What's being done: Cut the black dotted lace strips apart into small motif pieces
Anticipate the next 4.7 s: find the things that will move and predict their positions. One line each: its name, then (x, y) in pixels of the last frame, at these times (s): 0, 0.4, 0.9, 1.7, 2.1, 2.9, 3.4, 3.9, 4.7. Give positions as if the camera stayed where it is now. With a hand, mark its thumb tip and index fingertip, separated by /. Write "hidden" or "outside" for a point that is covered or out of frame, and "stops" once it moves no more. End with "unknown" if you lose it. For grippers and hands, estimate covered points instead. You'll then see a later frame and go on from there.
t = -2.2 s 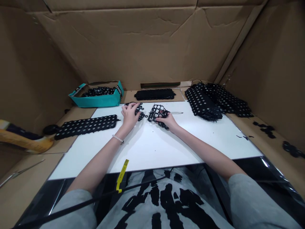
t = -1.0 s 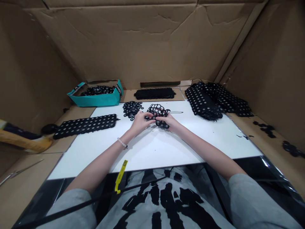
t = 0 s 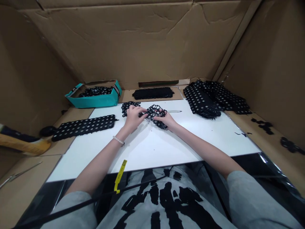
left hand: (146, 114)/(146, 112) (136, 110)/(138, 108) (142, 111)/(142, 112) (136, 108)/(138, 105) (152, 118)/(150, 117) (145, 114)/(146, 114) (156, 123)/(154, 120) (146, 113)/(147, 114) (154, 120)/(152, 120)

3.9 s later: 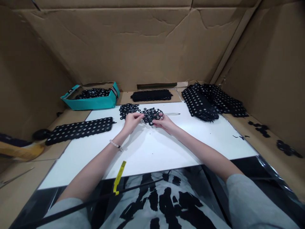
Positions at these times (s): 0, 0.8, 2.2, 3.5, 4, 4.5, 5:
black lace strip with open holes: (152, 116) (153, 115) (166, 105) (150, 95) stops
left hand: (145, 116)/(146, 117) (153, 123)/(151, 123) (140, 119)/(142, 115) (134, 88)/(132, 85) (106, 120)/(106, 118) (95, 119)/(96, 121) (95, 126)/(96, 121)
right hand: (152, 122)/(156, 116) (152, 120)/(156, 119) (174, 86)/(176, 90) (163, 91)/(166, 89) (140, 114)/(140, 111) (140, 110)/(139, 106) (140, 115)/(137, 111)

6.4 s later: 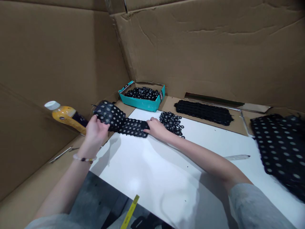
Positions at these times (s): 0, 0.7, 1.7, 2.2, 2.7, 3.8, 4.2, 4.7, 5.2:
black dotted lace strip: (119, 122) (140, 130) (182, 167) (179, 169) stops
pile of small black ring motifs: (172, 123) (172, 123) (172, 123) (172, 123) (170, 121) (168, 120) (169, 110) (141, 85) (146, 93)
left hand: (96, 115)/(101, 110) (128, 134)/(130, 134) (212, 174)/(210, 162) (165, 110)/(163, 105) (170, 113)/(169, 111) (166, 114)/(168, 113) (167, 104)/(169, 103) (137, 76)/(139, 76) unknown
right hand: (144, 130)/(147, 125) (150, 119)/(140, 120) (230, 164)/(226, 162) (199, 138)/(206, 124) (164, 130)/(177, 112) (168, 116)/(169, 114) (170, 106)/(170, 105) (140, 80)/(143, 74) (152, 69)/(149, 72)

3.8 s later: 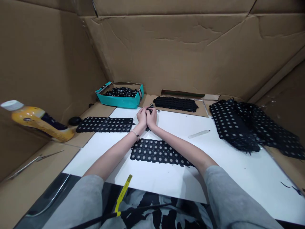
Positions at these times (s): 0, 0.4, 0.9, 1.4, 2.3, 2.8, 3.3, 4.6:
pile of small black ring motifs: (148, 114) (148, 105) (119, 86) (125, 93) hidden hidden hidden hidden
small bunch of black ring motifs: hidden hidden (144, 114) (144, 114) (144, 117) (147, 117) (144, 119) (126, 87)
left hand: (146, 109)/(148, 108) (145, 99)/(147, 99) (115, 78)/(117, 78) unknown
right hand: (148, 111)/(149, 110) (148, 101)/(148, 101) (118, 82)/(121, 76) (129, 71)/(126, 74) (145, 109)/(145, 111) (156, 118)/(152, 114) (141, 129)/(142, 113) (118, 77)/(119, 85)

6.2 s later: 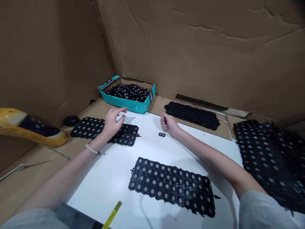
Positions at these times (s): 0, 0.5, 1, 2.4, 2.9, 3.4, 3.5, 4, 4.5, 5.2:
black dotted lace strip: (172, 184) (172, 184) (172, 184) (172, 184) (172, 184) (173, 182) (173, 181) (175, 184) (167, 171) (168, 173)
white pen-shaped craft knife: (223, 163) (223, 163) (223, 163) (223, 163) (223, 163) (218, 169) (239, 170) (273, 207) (252, 196) (272, 212)
left hand: (124, 115)/(128, 110) (126, 115)/(129, 110) (126, 116)/(129, 111) (127, 123)/(129, 122) (129, 127)/(130, 125) (160, 170)/(162, 159) (158, 169)/(158, 162) (191, 177)/(191, 164) (204, 179)/(201, 167) (210, 178)/(205, 173)
right hand: (160, 113)/(164, 122) (164, 138)/(164, 134) (165, 137)/(164, 134) unknown

